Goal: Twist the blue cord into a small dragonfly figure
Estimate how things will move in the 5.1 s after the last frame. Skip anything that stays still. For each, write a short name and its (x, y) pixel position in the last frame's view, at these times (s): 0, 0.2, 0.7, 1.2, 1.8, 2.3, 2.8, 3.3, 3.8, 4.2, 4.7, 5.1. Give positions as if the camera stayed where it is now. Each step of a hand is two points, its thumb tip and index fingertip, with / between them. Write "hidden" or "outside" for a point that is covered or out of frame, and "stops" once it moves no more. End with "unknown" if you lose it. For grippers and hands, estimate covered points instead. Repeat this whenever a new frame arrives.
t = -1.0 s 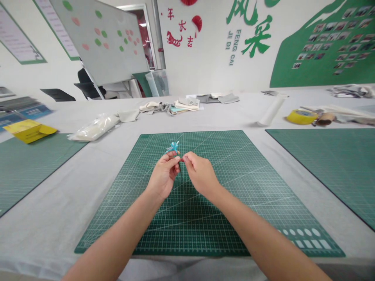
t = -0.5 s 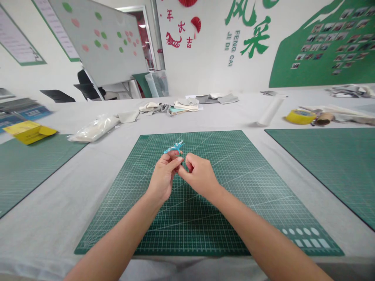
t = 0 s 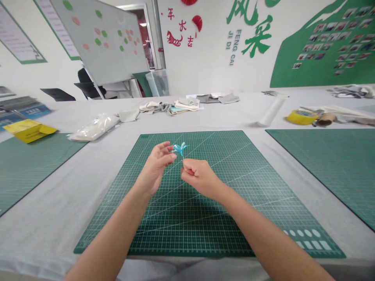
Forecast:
blue cord figure on a green wire stem: (180, 151) (177, 157) (178, 155) (176, 158) (174, 160) (175, 158) (175, 159) (178, 156) (187, 150) (184, 148) (179, 149) (178, 150)
left hand: (176, 155)/(172, 144) (178, 165)/(183, 149) (172, 161)/(170, 173) (179, 167)/(180, 165) (176, 165)/(176, 169) (178, 166)/(177, 168) (177, 165)/(177, 171) (176, 164)/(178, 167) (185, 173)/(183, 167) (178, 166)/(179, 163) (172, 162)/(175, 161) (170, 162)/(174, 163)
right hand: (184, 173)/(194, 176) (183, 177)/(198, 176) (182, 174)/(198, 175) (182, 181)/(193, 181) (177, 184)/(191, 184) (178, 183)/(191, 184) (179, 184)/(190, 183) (179, 179)/(190, 181) (182, 166)/(194, 174) (184, 164)/(193, 173) (184, 167)/(186, 173) (186, 166)/(187, 170)

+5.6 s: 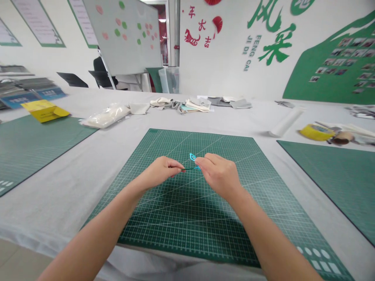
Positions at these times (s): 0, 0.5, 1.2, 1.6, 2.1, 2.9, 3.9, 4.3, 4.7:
blue cord figure on a green wire stem: (193, 162) (194, 183) (192, 186) (192, 188) (191, 155) (188, 151) (194, 183) (196, 183) (193, 158)
left hand: (180, 171)/(186, 173) (174, 179)/(183, 183) (172, 180)/(179, 185) (171, 180)/(179, 185) (174, 162)/(180, 163) (176, 162)/(179, 164) (173, 179)/(186, 183) (176, 179)/(188, 184) (176, 167)/(185, 165)
right hand: (202, 162)/(197, 164) (196, 167)/(197, 172) (193, 170)/(193, 174) (194, 168)/(194, 172) (195, 164)/(197, 170) (193, 174)/(191, 176) (194, 166)/(193, 168) stops

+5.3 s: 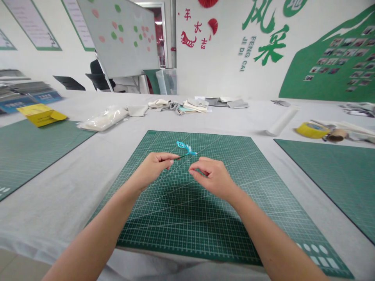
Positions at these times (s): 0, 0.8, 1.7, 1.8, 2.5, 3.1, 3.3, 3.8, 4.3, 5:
blue cord figure on a green wire stem: (187, 151) (195, 186) (188, 151) (186, 150) (187, 152) (190, 157) (190, 160) (189, 157) (190, 157) (191, 160)
left hand: (174, 162)/(179, 159) (175, 183)/(186, 187) (173, 163)/(179, 159) (173, 163)/(178, 159) (175, 163)/(179, 160) (174, 168)/(181, 165) (175, 170)/(182, 168) (174, 166)/(181, 164) (175, 166)/(181, 164) (176, 170)/(183, 168)
right hand: (192, 171)/(191, 175) (193, 168)/(192, 170) (194, 167)/(194, 170) (193, 169)/(192, 172) (193, 172)/(191, 176) (193, 171)/(192, 176) (193, 171)/(192, 175) (194, 174)/(192, 179) (194, 177)/(192, 182) (194, 174)/(193, 179)

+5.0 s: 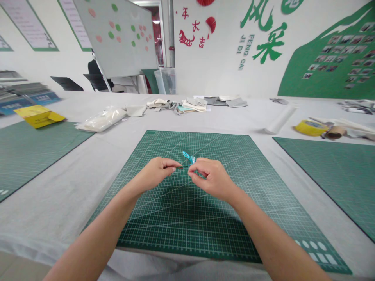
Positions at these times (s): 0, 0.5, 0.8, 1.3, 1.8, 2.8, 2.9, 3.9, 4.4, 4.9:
blue cord figure on a green wire stem: (190, 160) (196, 185) (195, 186) (196, 176) (186, 150) (196, 188) (195, 189) (186, 150) (189, 167) (194, 188)
left hand: (175, 169)/(182, 168) (175, 182)/(187, 186) (175, 183)/(187, 188) (175, 178)/(186, 179) (172, 162)/(178, 158) (175, 186)/(186, 191) (174, 187)/(184, 192) (172, 162)/(177, 158) (175, 176)/(185, 175) (173, 187)/(184, 192)

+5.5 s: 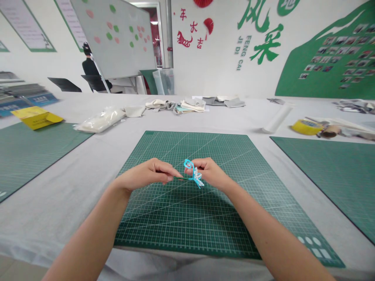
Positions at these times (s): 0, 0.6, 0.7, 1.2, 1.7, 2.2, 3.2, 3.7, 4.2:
blue cord figure on a green wire stem: (194, 175) (185, 151) (186, 154) (193, 175) (193, 193) (187, 149) (196, 182) (197, 177) (187, 149)
left hand: (172, 181)/(182, 181) (172, 163)/(177, 158) (173, 164)/(178, 161) (174, 178)/(185, 178) (172, 188)/(184, 193) (172, 162)/(177, 158) (176, 179)/(186, 181) (174, 179)/(184, 179) (176, 163)/(180, 158)
right hand: (186, 172)/(187, 176) (186, 170)/(184, 173) (187, 171)/(185, 173) (191, 166)/(189, 168) (186, 176)/(186, 180) (188, 168)/(187, 169) (190, 168)/(190, 172) (190, 173)/(190, 176) (187, 167)/(186, 169)

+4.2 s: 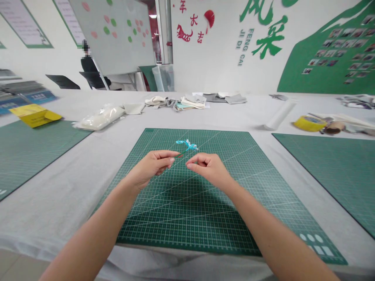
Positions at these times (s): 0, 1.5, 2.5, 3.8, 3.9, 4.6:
blue cord figure on a green wire stem: (188, 147) (195, 175) (170, 136) (150, 128) (151, 128) (153, 129)
left hand: (176, 161)/(180, 156) (173, 179)/(182, 181) (166, 149)/(167, 144) (152, 141)/(152, 134) (153, 142)/(152, 135) (155, 142)/(154, 136)
right hand: (187, 165)/(187, 167) (188, 176)/(188, 177) (203, 149)/(197, 153) (246, 147)/(245, 151) (248, 148)/(248, 152) (256, 158)/(257, 156)

